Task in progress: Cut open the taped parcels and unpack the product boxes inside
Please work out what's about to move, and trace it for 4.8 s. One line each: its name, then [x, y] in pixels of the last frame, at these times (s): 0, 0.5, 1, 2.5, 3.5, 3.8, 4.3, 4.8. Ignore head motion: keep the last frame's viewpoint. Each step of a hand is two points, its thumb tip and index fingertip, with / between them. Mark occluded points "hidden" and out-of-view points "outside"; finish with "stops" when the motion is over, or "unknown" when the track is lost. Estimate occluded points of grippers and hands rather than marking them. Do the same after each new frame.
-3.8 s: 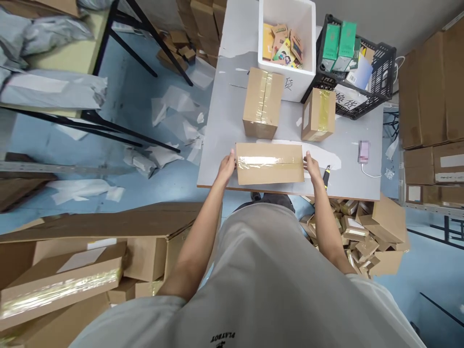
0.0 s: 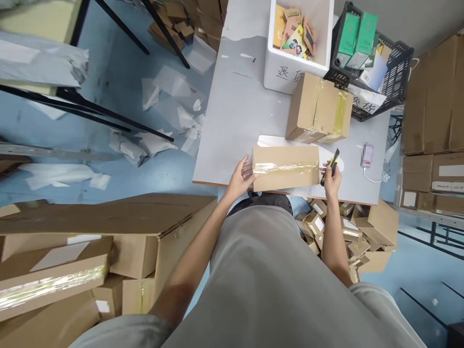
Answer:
long cardboard parcel with white label: [286, 168] [285, 167] [282, 166] [284, 171] [277, 169] [275, 170] [267, 167] [287, 158]
black and yellow utility knife: [331, 166] [279, 172] [275, 174] [324, 165] [316, 167] [324, 167] [309, 171] [323, 159]
left hand: [258, 173]/[251, 157] [258, 176]/[259, 163] [259, 178]/[260, 165] [258, 180]/[257, 165] [261, 169]/[254, 161] [258, 163]/[251, 164] [230, 162]/[224, 167] [261, 152]/[258, 147]
right hand: [329, 165]/[325, 163] [273, 173]/[269, 168] [277, 175]/[268, 170] [326, 167]/[320, 165] [319, 167]/[310, 164] [326, 167]/[319, 165] [303, 167]/[302, 171] [313, 158]/[315, 161]

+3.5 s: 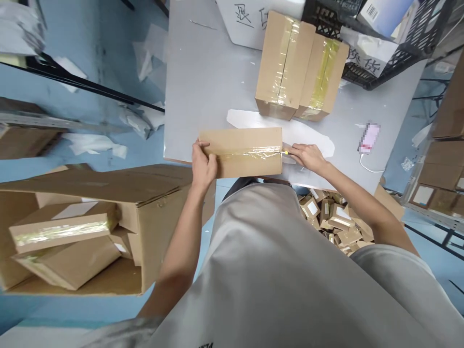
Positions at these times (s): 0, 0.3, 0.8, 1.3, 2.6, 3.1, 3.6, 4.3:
long cardboard parcel with white label: [241, 153] [240, 153] [224, 151] [244, 142] [226, 142] [225, 142] [222, 141] [221, 135]
black and yellow utility knife: [291, 153] [305, 153] [278, 158] [279, 145] [198, 151] [211, 170] [273, 163] [264, 155]
left hand: [216, 152]/[209, 143] [211, 145]/[205, 146] [179, 143]/[177, 148] [217, 132]/[222, 126] [204, 124]/[212, 113] [200, 122]/[210, 112] [215, 119]/[208, 90] [259, 133]/[260, 119]
right hand: [288, 154]/[283, 149] [302, 154]/[297, 150] [263, 154]/[270, 157] [263, 144]/[275, 148] [187, 158]/[205, 150] [199, 174]/[219, 163] [266, 165]/[267, 161] [263, 160]/[265, 142]

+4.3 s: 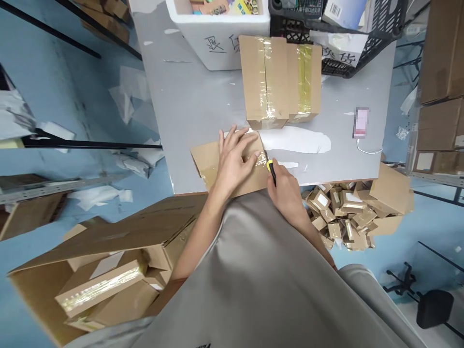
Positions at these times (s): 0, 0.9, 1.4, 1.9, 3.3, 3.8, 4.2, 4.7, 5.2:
long cardboard parcel with white label: [229, 163] [226, 167] [216, 168] [256, 160] [245, 166] [250, 164] [240, 168] [247, 162] [257, 167]
black and yellow utility knife: [271, 169] [292, 159] [274, 161] [297, 155] [231, 168] [303, 158] [304, 163] [299, 165] [295, 160]
left hand: [262, 152]/[259, 138] [201, 162]/[174, 141] [162, 169]/[166, 165] unknown
right hand: [272, 175]/[268, 157] [288, 163]/[286, 164] [271, 155]/[270, 161] [294, 161]/[295, 155] [235, 168]/[236, 167] [310, 160]/[304, 159] [295, 156]/[300, 164] [285, 160]/[290, 162] [278, 164]/[287, 163]

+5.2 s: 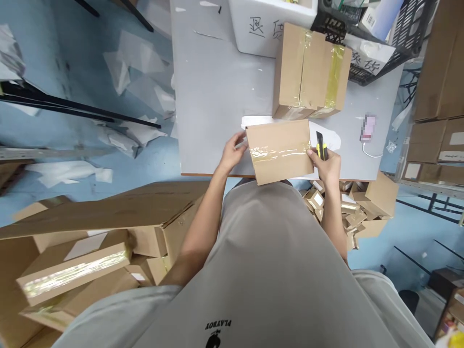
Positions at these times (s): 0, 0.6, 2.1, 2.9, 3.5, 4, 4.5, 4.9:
black and yellow utility knife: [321, 147] [268, 169] [299, 174] [314, 160] [311, 155] [311, 157] [311, 172] [330, 161]
left hand: [253, 143]/[250, 132] [255, 139]/[257, 127] [253, 135]/[253, 126] [303, 157]/[304, 142] [304, 157]/[304, 142] [304, 158]/[305, 142] [305, 160]/[306, 144] [264, 152]/[251, 130]
right hand: [307, 148]/[310, 151] [264, 173]/[264, 166] [294, 177]/[292, 168] [313, 161]/[306, 154] [311, 159]/[306, 155] [310, 161]/[307, 155] [311, 179]/[310, 169] [329, 163]/[330, 155]

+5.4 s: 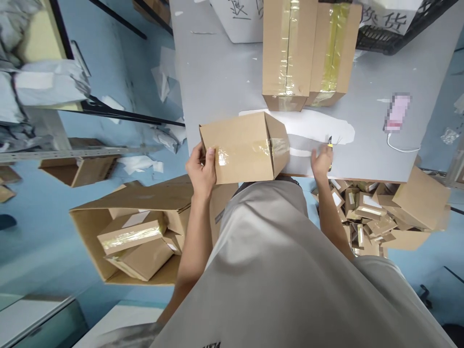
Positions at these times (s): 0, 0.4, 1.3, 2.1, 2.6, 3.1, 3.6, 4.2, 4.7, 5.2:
long cardboard parcel with white label: [245, 148] [239, 150] [252, 156] [299, 144] [275, 135] [257, 139] [248, 136] [251, 139] [254, 136] [255, 146]
left hand: [210, 148]/[208, 143] [196, 149]/[198, 148] [210, 150]/[211, 145] [240, 134]/[249, 138] [234, 133]/[230, 125] [229, 136]/[214, 120] [215, 153]/[207, 134] [227, 178]/[219, 151] [229, 172]/[223, 138] [256, 160]/[259, 160]
right hand: [314, 150]/[320, 144] [283, 138]/[286, 148] [274, 152]/[277, 162] [336, 150]/[338, 133] [328, 141]/[326, 133] [302, 135]/[298, 136] [291, 125]/[306, 107] [280, 85]/[294, 77] [288, 96]/[303, 83] [266, 155]/[267, 159]

